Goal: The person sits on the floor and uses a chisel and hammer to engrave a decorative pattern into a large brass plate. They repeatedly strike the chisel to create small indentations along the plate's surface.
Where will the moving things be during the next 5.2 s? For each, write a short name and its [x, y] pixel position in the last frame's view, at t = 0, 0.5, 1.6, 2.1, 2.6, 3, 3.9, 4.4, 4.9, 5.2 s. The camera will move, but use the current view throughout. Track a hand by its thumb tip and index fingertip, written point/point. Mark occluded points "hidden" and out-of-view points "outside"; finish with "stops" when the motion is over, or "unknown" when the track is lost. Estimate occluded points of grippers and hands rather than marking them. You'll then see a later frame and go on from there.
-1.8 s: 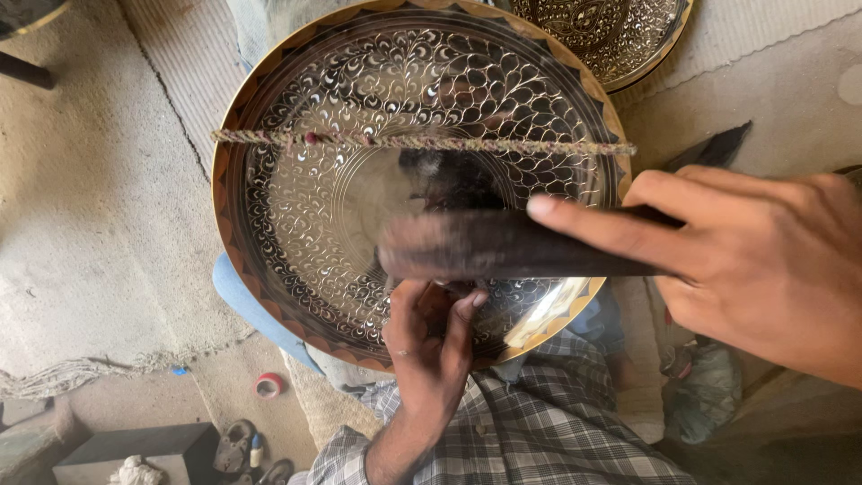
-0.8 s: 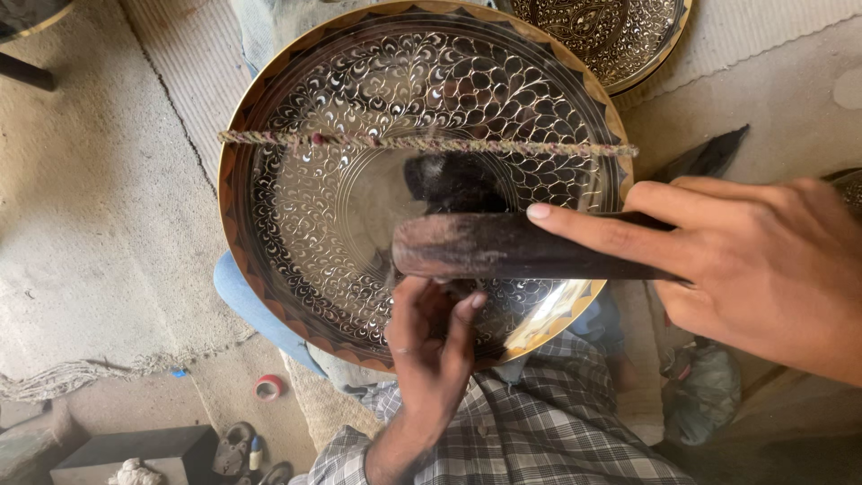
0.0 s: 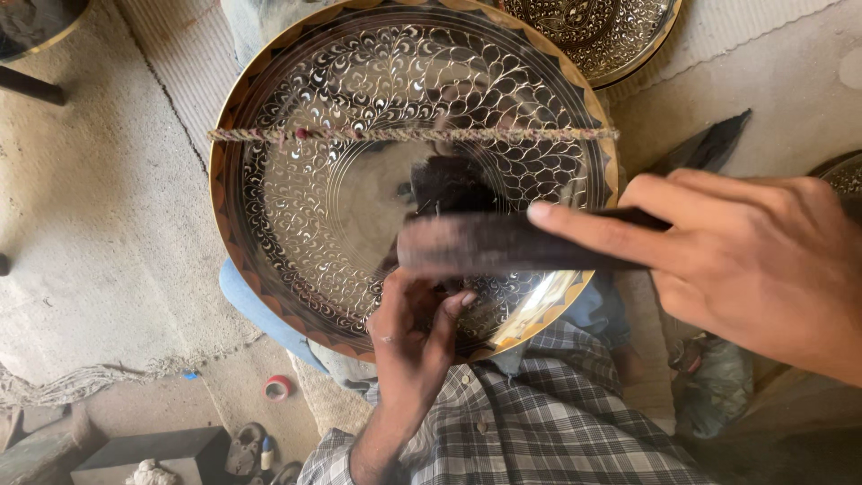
dark wooden mallet stick: [536, 242] [543, 209] [539, 234] [535, 240] [746, 136] [527, 211] [524, 249] [529, 215] [529, 246] [533, 240]
right hand: [633, 258]/[558, 199] [643, 258]/[565, 194] [646, 244]/[556, 197] [660, 247]/[550, 213] [649, 227]/[634, 177] [622, 249]/[581, 185] [640, 227]/[539, 200] [631, 239]/[552, 179] [647, 240]/[551, 195] [643, 242]/[561, 199]

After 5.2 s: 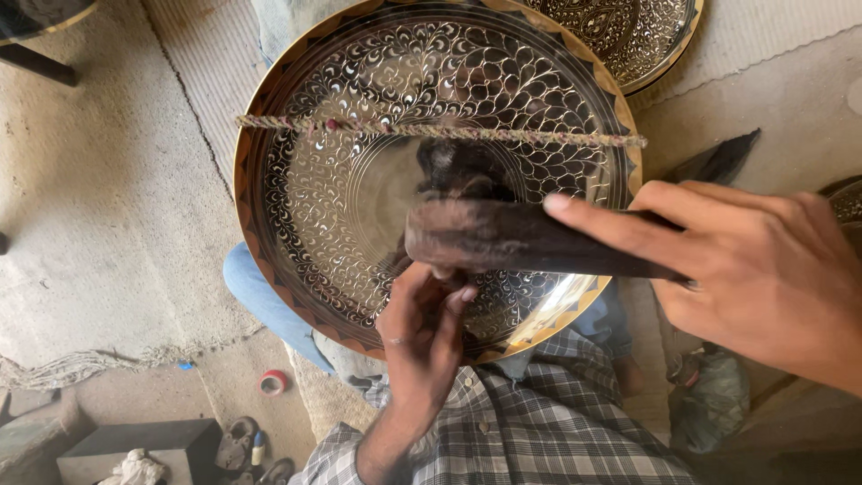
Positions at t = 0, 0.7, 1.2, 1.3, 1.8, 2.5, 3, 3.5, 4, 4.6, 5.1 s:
dark wooden mallet stick: [545, 238] [684, 275] [738, 327] [740, 340] [747, 437] [704, 373] [635, 334] [727, 334] [667, 337] [709, 345] [607, 331]
small metal chisel: [446, 275] [507, 305] [551, 327] [545, 335] [541, 350] [548, 339] [545, 335] [550, 337] [551, 342] [486, 254] [182, 297]
left hand: [460, 293]/[447, 262] [518, 421]/[594, 459] [524, 351]/[581, 318] [516, 352]/[576, 324] [513, 355]/[572, 346] [520, 355]/[577, 334] [520, 350]/[578, 325] [519, 355]/[577, 325] [522, 357]/[582, 331] [487, 271]/[506, 232] [222, 284]/[170, 268]
right hand: [653, 246]/[576, 198] [582, 305]/[627, 272] [630, 348]/[677, 325] [628, 356]/[667, 345] [701, 391]/[723, 395] [645, 366]/[681, 351] [653, 361]/[707, 339] [666, 361]/[709, 322] [667, 359]/[695, 325] [647, 314]/[660, 318] [626, 333]/[610, 294]

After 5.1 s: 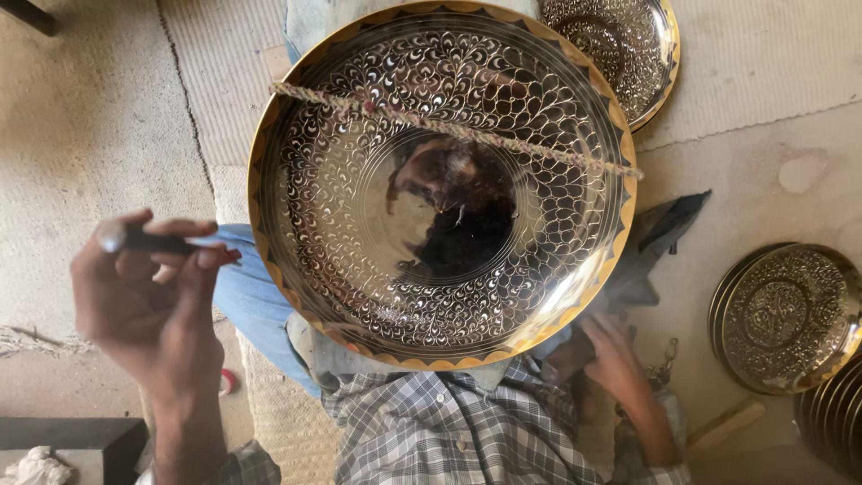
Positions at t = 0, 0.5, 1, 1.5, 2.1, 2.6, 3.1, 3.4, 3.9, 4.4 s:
large engraved brass plate: [443, 186] [443, 186] [450, 169] [449, 169] [458, 162] stops
dark wooden mallet stick: [576, 353] [568, 351] [568, 351] [568, 351] [568, 351] [568, 351] [585, 333] [599, 329] [684, 316] [719, 283]
small metal chisel: [155, 242] [200, 57] [244, 44] [245, 42] [249, 29] [245, 35] [472, 218] [487, 225] [504, 240] [510, 255]
left hand: [204, 236]/[147, 209] [229, 104]/[186, 23] [264, 93]/[232, 1] [267, 96]/[235, 7] [272, 88]/outside [252, 61]/[237, 10] [464, 245]/[482, 198] [473, 247]/[495, 192] [489, 265]/[509, 222] [488, 272]/[518, 233]
right hand: [591, 358]/[581, 318] [638, 195]/[640, 220] [587, 282]/[578, 310] [627, 221]/[624, 250] [597, 281]/[584, 301] [599, 298]/[588, 301] [613, 335]/[595, 303] [604, 334]/[607, 305] [569, 324]/[592, 300] [626, 323]/[740, 296]

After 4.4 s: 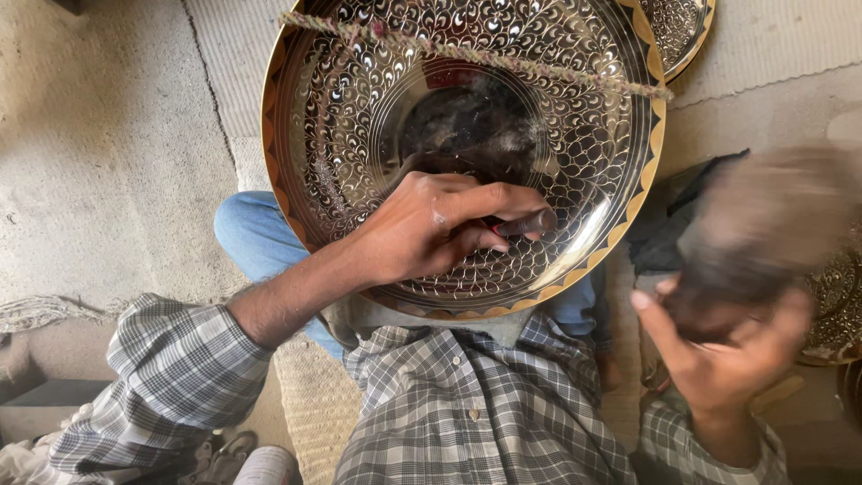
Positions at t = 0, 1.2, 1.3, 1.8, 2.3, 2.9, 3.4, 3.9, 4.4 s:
dark wooden mallet stick: [754, 242] [680, 177] [589, 209] [657, 186] [670, 193] [741, 270] [578, 209] [666, 177] [580, 205]
left hand: [502, 244]/[533, 201] [505, 243]/[541, 198] [506, 240]/[545, 202] [506, 242]/[545, 194] [510, 232]/[534, 186] [500, 235]/[524, 185] [499, 239]/[527, 192] [498, 239]/[528, 195] [500, 238]/[534, 199]
right hand: [650, 299]/[780, 267] [638, 272]/[681, 189] [644, 268]/[667, 196] [647, 259]/[696, 181] [660, 270]/[746, 205] [658, 281]/[752, 235] [640, 262]/[688, 193] [641, 258]/[694, 182] [647, 251]/[666, 187]

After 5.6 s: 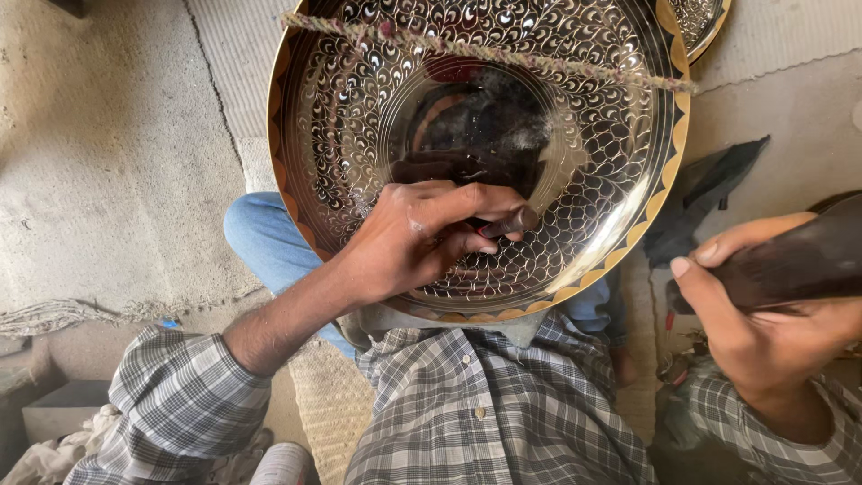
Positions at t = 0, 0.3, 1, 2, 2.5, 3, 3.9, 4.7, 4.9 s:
dark wooden mallet stick: [788, 267] [661, 191] [594, 218] [616, 215] [617, 212] [733, 305] [751, 253] [689, 237] [638, 245]
small metal chisel: [508, 224] [508, 218] [501, 227] [505, 222] [517, 220] [514, 227] [510, 240] [520, 242] [521, 243]
left hand: [484, 239]/[514, 201] [482, 235]/[513, 193] [486, 241]/[514, 208] [494, 236]/[524, 198] [494, 244]/[518, 198] [496, 482]/outside [484, 259]/[515, 218] [496, 262]/[535, 221] [494, 262]/[532, 223]
right hand: [686, 254]/[791, 214] [656, 258]/[691, 208] [651, 264]/[694, 188] [668, 266]/[683, 196] [660, 264]/[695, 209] [600, 287]/[637, 260] [641, 336]/[692, 297] [633, 311]/[661, 260] [632, 310]/[656, 257]

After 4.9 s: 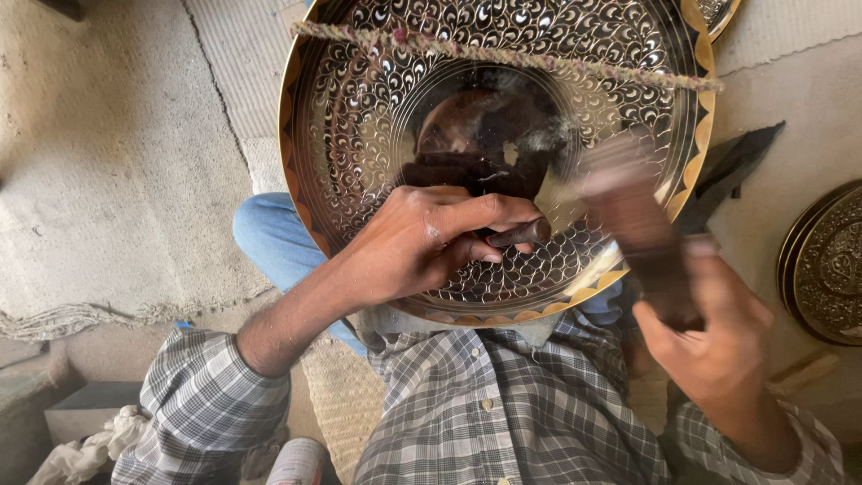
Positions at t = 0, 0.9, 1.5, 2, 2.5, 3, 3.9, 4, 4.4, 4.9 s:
dark wooden mallet stick: [642, 232] [626, 233] [646, 229] [609, 224] [602, 231] [773, 166] [579, 229] [610, 193] [613, 193] [588, 228]
small metal chisel: [520, 234] [524, 239] [519, 219] [504, 226] [466, 230] [465, 224] [462, 238] [469, 223] [474, 224] [459, 239]
left hand: [494, 254]/[530, 215] [490, 246]/[536, 216] [492, 237]/[531, 197] [490, 234]/[519, 207] [466, 251]/[465, 215] [467, 248]/[466, 206] [462, 248]/[465, 208] [471, 248]/[475, 206] [472, 251]/[476, 211] [458, 250]/[466, 211]
right hand: [637, 298]/[660, 245] [651, 290]/[691, 226] [649, 281]/[689, 224] [653, 288]/[691, 221] [659, 274]/[687, 217] [673, 265]/[684, 226] [660, 278]/[648, 188] [658, 274]/[649, 185] [670, 276]/[643, 194] [664, 267]/[644, 186]

